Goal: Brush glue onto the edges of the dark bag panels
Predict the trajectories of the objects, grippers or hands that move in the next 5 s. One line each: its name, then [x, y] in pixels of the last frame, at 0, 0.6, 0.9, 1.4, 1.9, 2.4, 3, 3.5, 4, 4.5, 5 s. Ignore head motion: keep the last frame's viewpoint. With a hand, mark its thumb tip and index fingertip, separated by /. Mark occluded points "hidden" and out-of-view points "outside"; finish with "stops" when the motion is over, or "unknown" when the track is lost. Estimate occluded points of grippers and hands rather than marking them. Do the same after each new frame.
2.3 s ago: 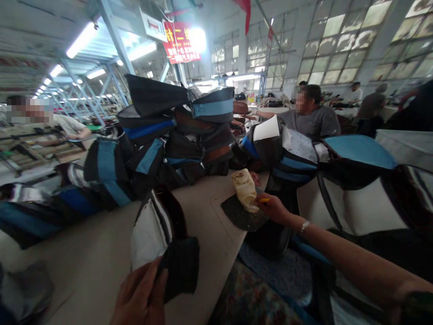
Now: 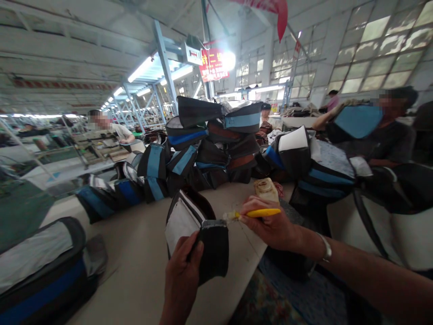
yellow-handled glue brush: [252, 214] [230, 225] [219, 225] [237, 196] [230, 243] [221, 236] [197, 227] [191, 249] [263, 219] [256, 227] [209, 246]
dark bag with brown stripe: [196, 235] [201, 238] [201, 240] [201, 263] [188, 277] [188, 264] [189, 280] [180, 280] [165, 259] [162, 256] [177, 272]
left hand: [203, 243]/[203, 235] [217, 254]/[222, 248] [218, 256]/[224, 249] [178, 270]/[178, 264] outside/[142, 323] [159, 275]/[161, 268] [164, 269]/[166, 261] [142, 276]/[143, 268] [128, 273]/[125, 260] [204, 243]/[194, 238] [192, 273]/[191, 261]
right hand: [240, 221]/[240, 222] [225, 227]/[231, 230] [220, 227]/[228, 230] [223, 201]/[226, 208] [225, 244]/[227, 242] [212, 236]/[213, 237] [179, 240]/[175, 242] [182, 252]/[179, 252] [253, 219]/[251, 217] [250, 226]/[248, 227] [204, 257]/[201, 255]

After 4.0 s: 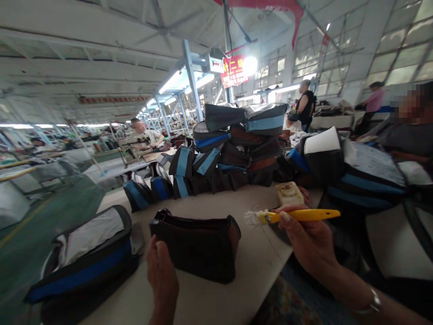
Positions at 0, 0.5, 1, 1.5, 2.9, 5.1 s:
yellow-handled glue brush: [292, 216] [284, 223] [241, 234] [254, 224] [233, 223] [309, 215]
dark bag with brown stripe: [196, 246] [195, 242] [210, 255] [208, 258] [211, 251] hidden
left hand: [169, 251]/[165, 242] [230, 236]/[220, 230] [223, 257]/[221, 248] [215, 260]/[214, 249] [232, 267]/[234, 265] unknown
right hand: [281, 215]/[279, 213] [278, 222]/[276, 222] [237, 242]/[235, 240] [240, 237]/[237, 236] [226, 226]/[234, 231] [307, 218]/[304, 219]

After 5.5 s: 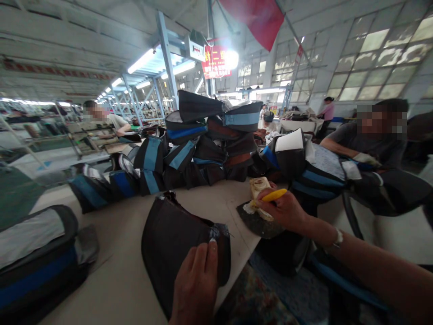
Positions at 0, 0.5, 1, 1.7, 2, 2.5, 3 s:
yellow-handled glue brush: [267, 200] [225, 214] [232, 204] [219, 212] [227, 210] [200, 242] [156, 261]
dark bag with brown stripe: [183, 248] [184, 250] [180, 249] [178, 255] [168, 267] [165, 273] [169, 285]
left hand: [207, 259]/[214, 244] [213, 254]/[221, 244] [201, 257]/[200, 248] [176, 265]/[170, 261] [133, 272]/[123, 269] outside/[123, 315] [145, 283]/[146, 285]
right hand: [258, 203]/[259, 206] [214, 225]/[223, 227] [218, 211]/[223, 215] [207, 220]/[211, 222] [221, 208]/[221, 215] [196, 242]/[195, 246] [147, 263]/[147, 269]

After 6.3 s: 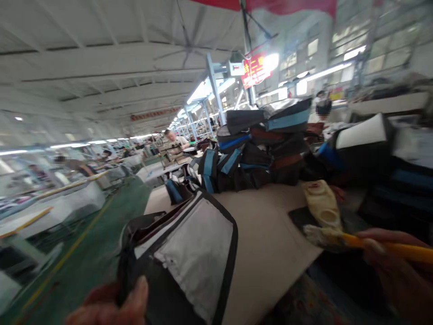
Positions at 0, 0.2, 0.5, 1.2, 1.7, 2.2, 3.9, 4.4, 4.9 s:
yellow-handled glue brush: hidden [415, 244] [369, 229] [310, 216] [309, 216] [296, 205] [328, 188] [333, 209] [341, 217]
dark bag with blue stripe: hidden hidden [263, 227] [276, 231] [278, 232] [279, 233] [260, 225] [252, 230] [254, 229]

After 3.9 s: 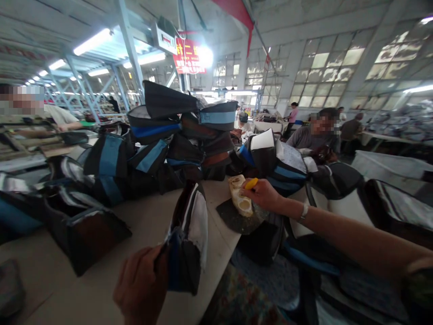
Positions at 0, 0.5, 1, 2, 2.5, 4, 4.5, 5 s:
yellow-handled glue brush: [248, 187] [248, 202] [253, 209] [218, 228] [177, 238] hidden [256, 211] [215, 244]
dark bag with blue stripe: [186, 239] [176, 249] [178, 246] [186, 268] [184, 274] [169, 252] [161, 249] [174, 257]
right hand: [242, 190]/[243, 194] [242, 204]/[245, 203] [249, 209]/[247, 210] [200, 238]/[197, 237] [169, 245]/[166, 245] unknown

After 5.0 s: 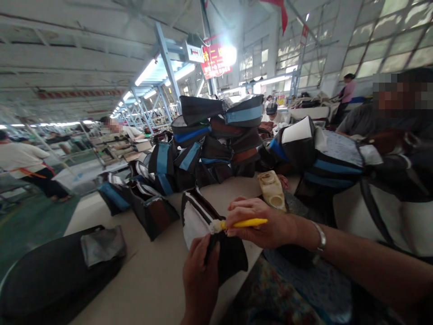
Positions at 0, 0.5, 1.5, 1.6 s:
yellow-handled glue brush: [238, 224] [243, 214] [246, 194] [244, 194]
left hand: [217, 244]/[217, 237] [211, 246]/[210, 240] [216, 247]/[218, 242] [220, 248]/[225, 242]
right hand: [232, 232]/[231, 230] [229, 227]/[231, 227] [234, 202]/[238, 205] [230, 206]/[235, 209]

